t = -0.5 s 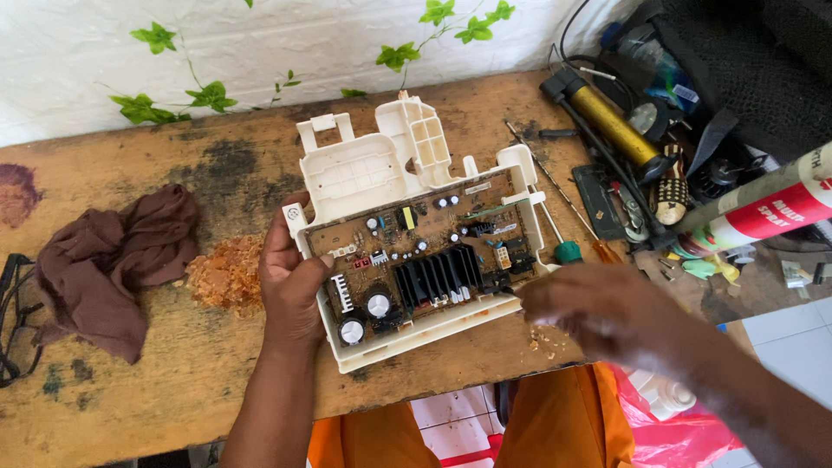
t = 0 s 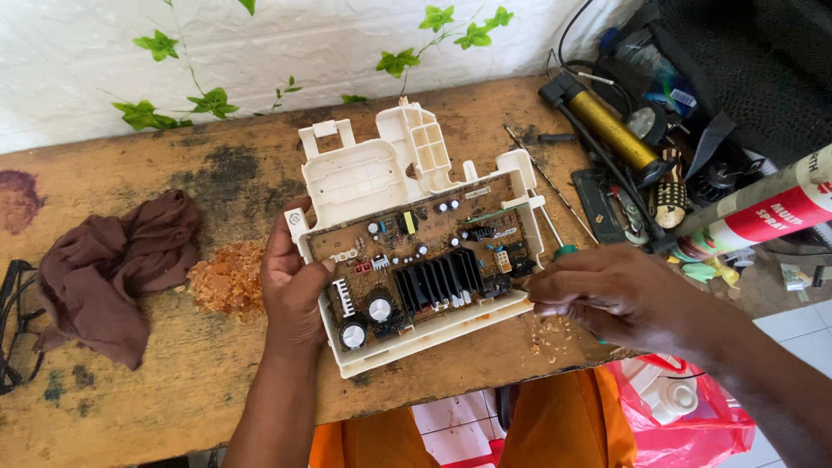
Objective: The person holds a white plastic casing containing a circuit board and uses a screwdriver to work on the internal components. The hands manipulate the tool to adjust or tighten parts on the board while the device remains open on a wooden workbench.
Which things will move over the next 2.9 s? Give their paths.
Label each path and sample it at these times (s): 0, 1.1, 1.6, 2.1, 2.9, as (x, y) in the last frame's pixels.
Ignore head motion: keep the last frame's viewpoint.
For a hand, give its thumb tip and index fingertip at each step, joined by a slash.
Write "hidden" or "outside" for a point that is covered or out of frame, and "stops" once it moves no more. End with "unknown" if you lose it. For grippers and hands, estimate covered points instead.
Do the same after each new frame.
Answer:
right hand: (555, 305)/(533, 300) (567, 326)/(528, 319) (549, 292)/(522, 297) (578, 312)/(541, 310) (575, 301)/(558, 300)

